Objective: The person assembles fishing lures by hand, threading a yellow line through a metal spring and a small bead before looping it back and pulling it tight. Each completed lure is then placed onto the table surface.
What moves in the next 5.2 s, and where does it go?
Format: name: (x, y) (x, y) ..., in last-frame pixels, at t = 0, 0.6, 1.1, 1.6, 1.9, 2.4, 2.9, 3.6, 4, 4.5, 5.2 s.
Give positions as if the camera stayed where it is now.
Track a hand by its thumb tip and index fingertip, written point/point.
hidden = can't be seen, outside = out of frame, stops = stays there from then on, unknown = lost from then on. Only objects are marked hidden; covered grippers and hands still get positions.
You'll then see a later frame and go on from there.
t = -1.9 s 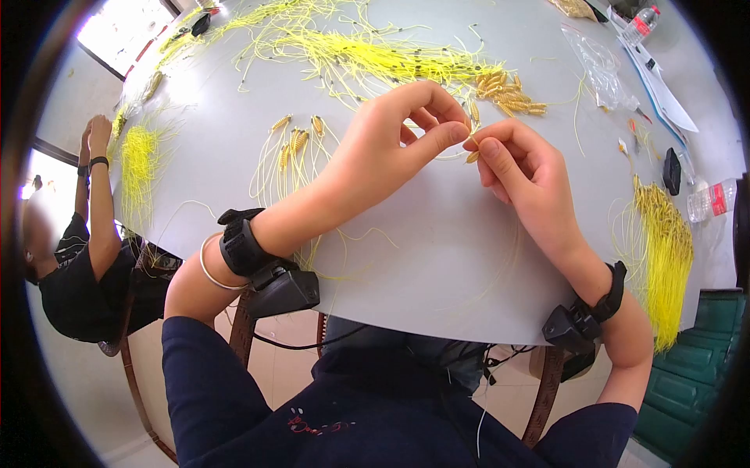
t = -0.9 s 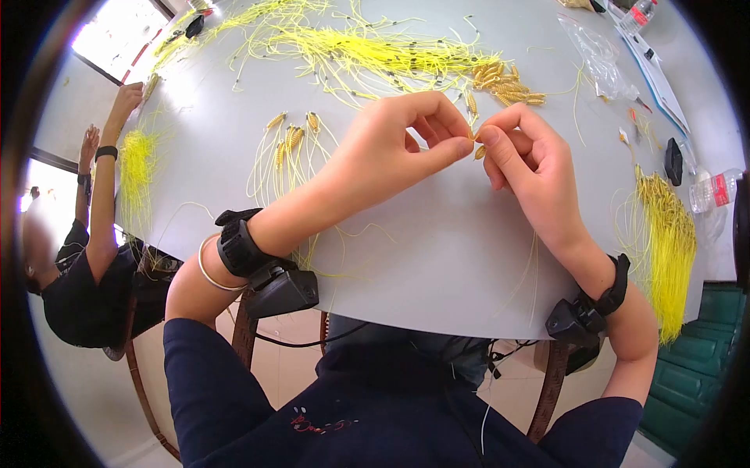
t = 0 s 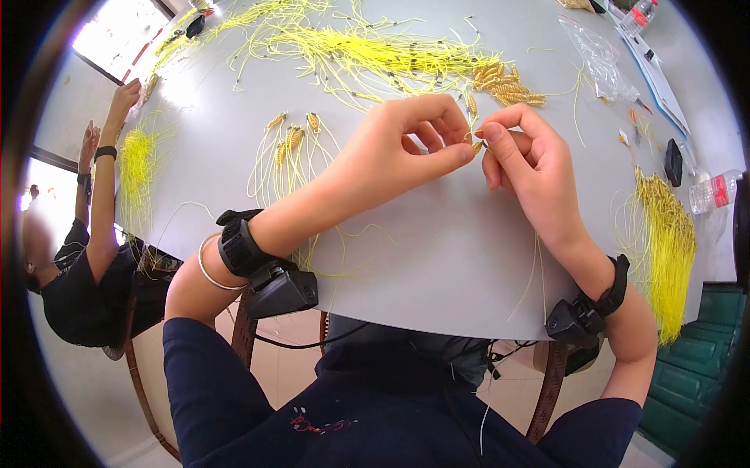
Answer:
gold metal spring: (476, 149) (467, 113) (465, 191) (446, 175) (448, 184) (448, 168) (450, 173) (440, 183) (442, 188) (446, 191) (449, 198)
yellow line with bead: (478, 140) (463, 140) (503, 145) (477, 156) (463, 143) (491, 135) (498, 126) (497, 141) (488, 135) (446, 180) (498, 165)
left hand: (469, 152)/(459, 147) (461, 116)/(464, 63) (487, 172)/(487, 153) (461, 158)/(462, 151) (475, 147)/(457, 148) (470, 137)/(483, 119) (480, 162)/(481, 149) (465, 165)/(471, 151) (464, 172)/(466, 155) (456, 178)/(452, 171) (474, 184)/(450, 157)
right hand: (490, 129)/(485, 141) (480, 156)/(473, 147) (540, 116)/(542, 101) (484, 138)/(462, 136) (485, 151)/(480, 149) (536, 116)/(510, 127) (560, 99)/(544, 107) (602, 100)/(593, 139) (584, 92)/(575, 116) (477, 166)/(462, 157) (555, 143)/(529, 156)

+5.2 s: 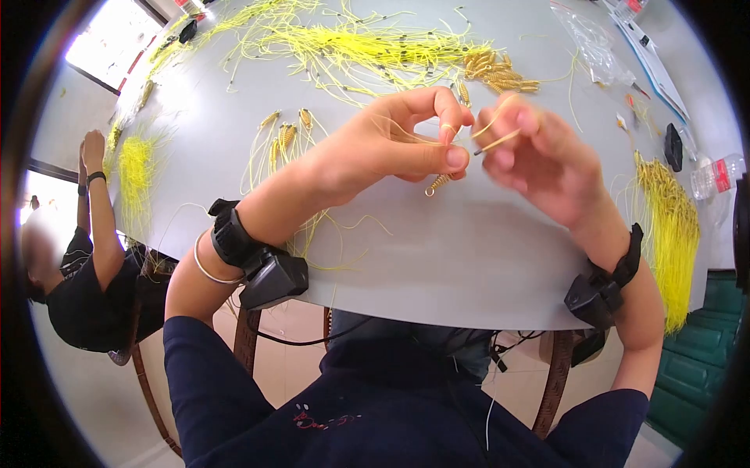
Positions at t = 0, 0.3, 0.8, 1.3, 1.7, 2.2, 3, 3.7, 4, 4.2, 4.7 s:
gold metal spring: (438, 184) (425, 240) hidden hidden hidden hidden (377, 390) (485, 247) (493, 186) (480, 156) (484, 149)
yellow line with bead: (486, 147) (485, 176) (487, 180) (477, 126) (459, 137) (465, 148) (442, 248) (492, 168) (492, 113) (487, 119) (467, 120)
left hand: (463, 169)/(437, 142) (451, 232)/(496, 174) (479, 180)/(444, 211) (453, 135)/(439, 169) (449, 141)/(443, 125) (452, 147)/(442, 147) (367, 387)/(360, 370) (474, 259)/(461, 245) (480, 197)/(466, 191) (467, 158)/(454, 156) (465, 159)/(457, 159)
right hand: (544, 122)/(518, 137) (547, 80)/(534, 82) (543, 94)/(528, 106) (558, 67)/(543, 66) (475, 145)/(468, 132) (482, 141)/(486, 138) (468, 141)/(444, 111) (498, 114)/(470, 101) (513, 102)/(485, 71) (516, 99)/(492, 64) (473, 131)/(459, 111)

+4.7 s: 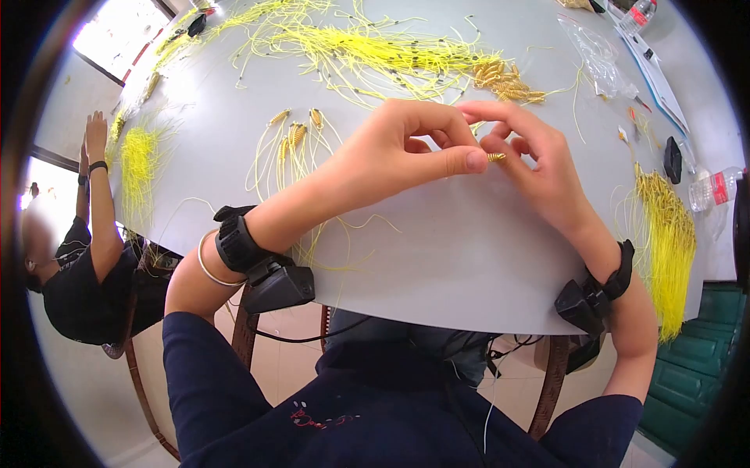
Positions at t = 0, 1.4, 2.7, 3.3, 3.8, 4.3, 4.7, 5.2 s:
gold metal spring: (495, 157) (448, 166) stops
gold metal spring: hidden (472, 121) (481, 174) (479, 172) (478, 175) (481, 166) (485, 155) (436, 163)
yellow line with bead: (478, 129) (484, 128) (475, 138) (488, 137) (481, 144) (478, 144) (477, 133) (463, 135)
left hand: (475, 166)/(467, 165) (473, 134)/(452, 137) (464, 133)/(453, 127) (476, 142)/(459, 130) (475, 152)/(465, 142) (465, 148)/(460, 141) (444, 109)/(456, 116) (437, 94)/(449, 82)
right hand: (483, 139)/(471, 119) (487, 136)/(487, 143) (481, 148)/(482, 151) (481, 150)/(486, 152) (480, 153)/(489, 155) (486, 138)/(495, 144) (498, 132)/(498, 128) (484, 142)/(491, 138)

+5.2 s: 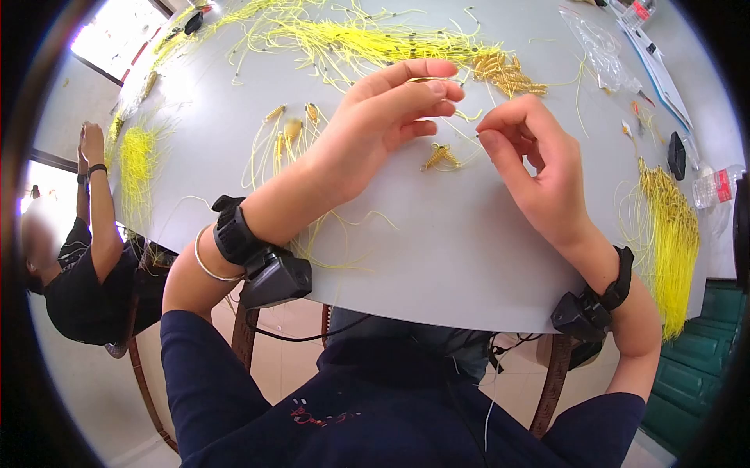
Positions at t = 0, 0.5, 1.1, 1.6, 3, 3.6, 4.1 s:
gold metal spring: (435, 158) (435, 160) (446, 159) (457, 166) (476, 126) (460, 140) hidden
yellow line with bead: (463, 129) (464, 129) (465, 139) (466, 137) (493, 128) (479, 146) (467, 125)
left hand: (435, 86)/(448, 74) (432, 133)/(424, 126) (448, 128)/(441, 122) (460, 126)/(452, 124) (477, 123)/(485, 67) (465, 136)/(463, 133) (477, 130)/(475, 119)
right hand: (485, 135)/(492, 131) (485, 139)/(488, 138) (479, 141)/(482, 139) (474, 147)/(479, 147) (513, 142)/(512, 143) (511, 125)/(493, 119) (516, 128)/(497, 144)

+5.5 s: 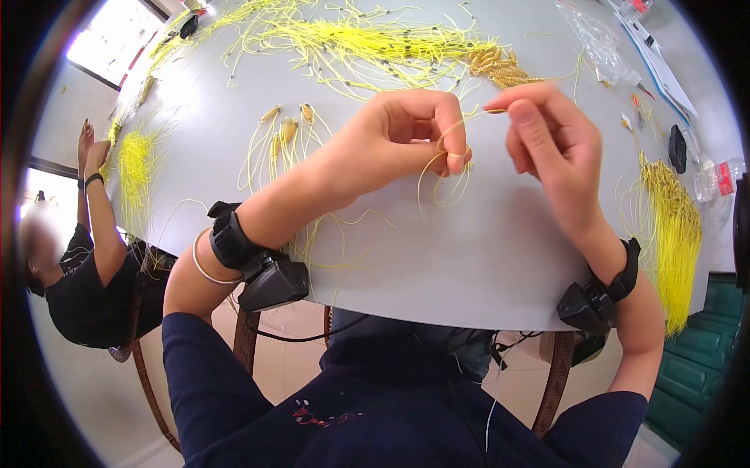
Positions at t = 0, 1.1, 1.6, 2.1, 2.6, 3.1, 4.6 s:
yellow line with bead: (469, 117) (483, 151) (490, 157) (477, 138) (491, 138) (481, 119) (489, 115)
left hand: (463, 164)/(451, 164) (475, 168)/(469, 139) (475, 185)/(496, 116) (465, 138)/(475, 86) (488, 196)/(501, 168) (479, 129)/(464, 166) (473, 130)/(460, 160)
right hand: (505, 115)/(498, 111) (485, 140)/(491, 140) (535, 84)/(519, 81) (487, 116)/(466, 129) (511, 106)/(508, 117) (500, 120)/(483, 121) (519, 127)/(541, 140)

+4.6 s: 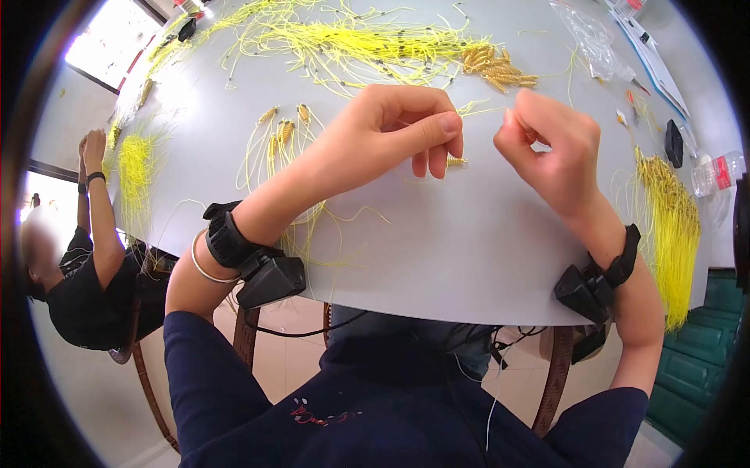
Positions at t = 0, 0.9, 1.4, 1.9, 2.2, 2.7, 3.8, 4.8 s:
gold metal spring: hidden (446, 127) (454, 123) (460, 113) (462, 112) (458, 116) (244, 152) hidden
yellow line with bead: (478, 111) (458, 127) (462, 127) (464, 114) (467, 114) (447, 113) (338, 211) (299, 218)
left hand: (462, 126)/(451, 156) (446, 140)/(452, 80) (448, 137)/(449, 126) (451, 124)/(449, 110) (457, 125)/(457, 108) (455, 129)/(457, 108) (236, 144)/(237, 134) (438, 155)/(431, 146)
right hand: (509, 122)/(531, 134) (479, 128)/(474, 116) (480, 128)/(484, 119) (468, 124)/(475, 133) (467, 126)/(470, 128) (521, 93)/(492, 55) (418, 268)/(417, 269) (451, 156)/(462, 143)

